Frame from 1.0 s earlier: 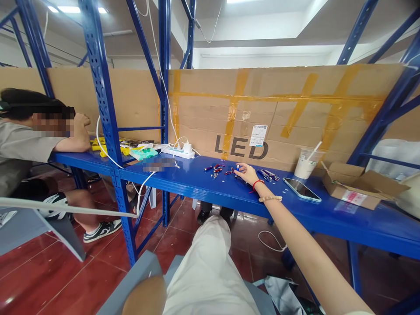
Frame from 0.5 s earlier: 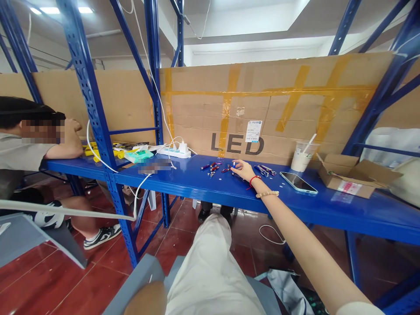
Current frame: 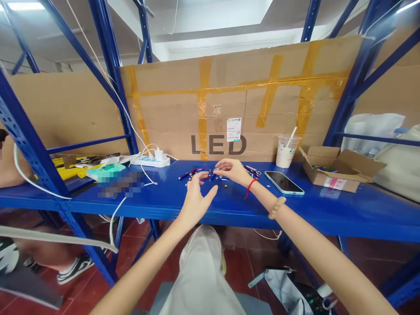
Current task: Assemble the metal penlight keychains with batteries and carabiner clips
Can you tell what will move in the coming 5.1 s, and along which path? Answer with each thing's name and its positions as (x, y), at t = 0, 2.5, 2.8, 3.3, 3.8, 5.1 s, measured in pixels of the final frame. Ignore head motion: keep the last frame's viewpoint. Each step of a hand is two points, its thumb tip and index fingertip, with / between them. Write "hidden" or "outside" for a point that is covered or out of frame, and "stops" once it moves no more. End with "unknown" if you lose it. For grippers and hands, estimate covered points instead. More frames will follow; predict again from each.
blue metal penlight: (215, 171) (215, 170) (213, 174) (206, 177) (209, 178) (206, 177)
left hand: (217, 185)/(210, 173) (219, 167)/(221, 175) (218, 170)/(220, 178) (211, 174)/(214, 180) (213, 177)/(215, 183) (210, 174)/(210, 181)
right hand: (213, 175)/(215, 170) (279, 149)/(283, 149) (227, 156)/(226, 157) (211, 165)/(209, 168) (211, 171)/(212, 173) (223, 173)/(223, 171)

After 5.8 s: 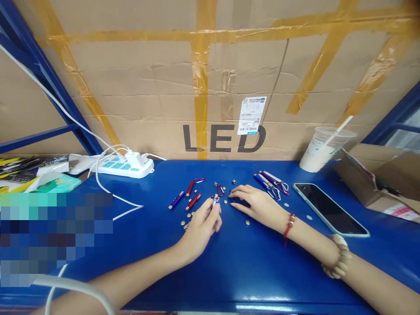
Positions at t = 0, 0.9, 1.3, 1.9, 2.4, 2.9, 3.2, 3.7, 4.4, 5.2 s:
blue metal penlight: (214, 203) (207, 206) (205, 206) (216, 216) (211, 205) (209, 208) (212, 215) (213, 217) (216, 212) (254, 186)
blue carabiner clip with end cap: hidden (226, 217) (226, 216) (226, 212) (227, 209) (225, 215) (224, 223) (226, 216) (229, 205) (266, 190)
left hand: (222, 201)/(220, 215) (226, 207)/(216, 211) (221, 204)/(214, 207) (226, 218)/(220, 220) (223, 202)/(221, 211) (224, 208)/(214, 214) (224, 214)/(216, 222) (224, 219)/(217, 224) (221, 213)/(223, 216) (209, 199)/(207, 192)
right hand: (232, 204)/(228, 199) (233, 222)/(222, 219) (232, 219)/(220, 211) (225, 229)/(225, 234) (228, 215)/(224, 218) (230, 219)/(218, 206) (228, 225)/(220, 220) (228, 223)/(221, 222) (234, 212)/(225, 208) (255, 187)/(246, 182)

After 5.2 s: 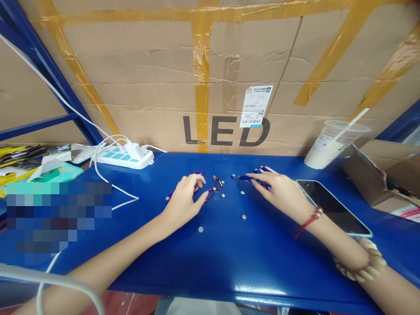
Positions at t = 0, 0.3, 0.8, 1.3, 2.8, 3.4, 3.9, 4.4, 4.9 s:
red metal penlight: (196, 187) (193, 192) (193, 188) (207, 191) (214, 211) (215, 210) (214, 202) (210, 201) (196, 182)
silver button battery: (243, 216) (243, 216) (239, 207) (234, 200) (225, 205) hidden hidden hidden hidden
left hand: (205, 192)/(204, 185) (199, 190)/(195, 188) (197, 186)/(196, 186) (214, 195)/(214, 189) (222, 211)/(225, 205) (221, 210)/(225, 207) (217, 203)/(222, 202) (216, 202)/(219, 199) (199, 182)/(207, 176)
right hand: (254, 181)/(245, 177) (262, 182)/(255, 178) (239, 215)/(234, 204) (235, 202)/(233, 202) (232, 212)/(223, 209) (231, 214)/(225, 210) (228, 205)/(223, 197) (224, 204)/(224, 202) (215, 179)/(216, 176)

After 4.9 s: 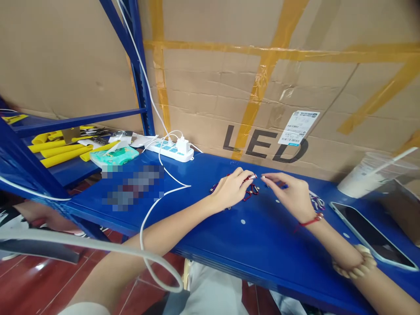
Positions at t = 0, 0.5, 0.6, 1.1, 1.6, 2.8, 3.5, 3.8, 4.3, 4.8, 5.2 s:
red metal penlight: (250, 178) (249, 176) (249, 176) (251, 178) (255, 186) (231, 169) (248, 193) (213, 177) (242, 183) (236, 183) (240, 180)
left hand: (252, 179)/(256, 176) (250, 178)/(256, 176) (250, 178)/(256, 177) (253, 181)/(259, 180) (257, 187)/(263, 187) (238, 171)/(234, 168) (255, 191)/(253, 184) (223, 173)/(221, 169) (247, 184)/(242, 177) (240, 183)/(235, 174) (242, 184)/(243, 179)
right hand: (263, 180)/(261, 179) (260, 180)/(254, 177) (261, 182)/(253, 178) (264, 184)/(256, 182) (266, 186)/(261, 187) (263, 188)/(258, 184) (239, 211)/(233, 209) (237, 215)/(229, 208) (236, 213)/(232, 211) (229, 211)/(227, 210) (253, 187)/(247, 188)

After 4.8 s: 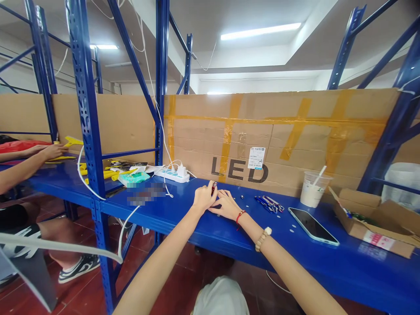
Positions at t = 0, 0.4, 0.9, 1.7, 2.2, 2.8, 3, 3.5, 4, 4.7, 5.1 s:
red metal penlight: (213, 189) (217, 188) (218, 190) (211, 188) (209, 186) (209, 186) (200, 181) (217, 181) (224, 188) (223, 195) (223, 195)
small silver penlight tip: (242, 197) hidden hidden hidden hidden hidden hidden (246, 179) (229, 187) (227, 194) (227, 193)
left hand: (215, 188)/(214, 184) (217, 189)/(219, 188) (220, 192)/(222, 191) (214, 189)/(212, 188) (210, 186)/(210, 186) (209, 186)/(209, 185) (201, 182)/(202, 180) (219, 183)/(221, 182) (223, 190)/(228, 188) (225, 195)/(228, 195) (225, 196)/(228, 197)
right hand: (209, 208)/(209, 209) (224, 190)/(222, 193) (224, 189)/(220, 190) (237, 194)/(233, 191) (234, 197)/(231, 193) (232, 197)/(229, 200) (236, 193)/(234, 192) (243, 181)/(245, 179) (229, 187)/(228, 186) (227, 194)/(226, 193) (226, 193)/(226, 194)

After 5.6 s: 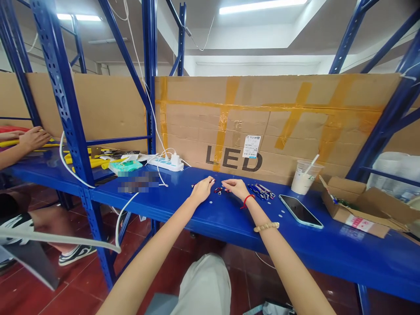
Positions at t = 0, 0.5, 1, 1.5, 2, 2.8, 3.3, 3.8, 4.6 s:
right hand: (222, 183)/(221, 183) (219, 194)/(219, 193) (221, 193)/(220, 191) (223, 188)/(220, 186) (223, 191)/(221, 189) stops

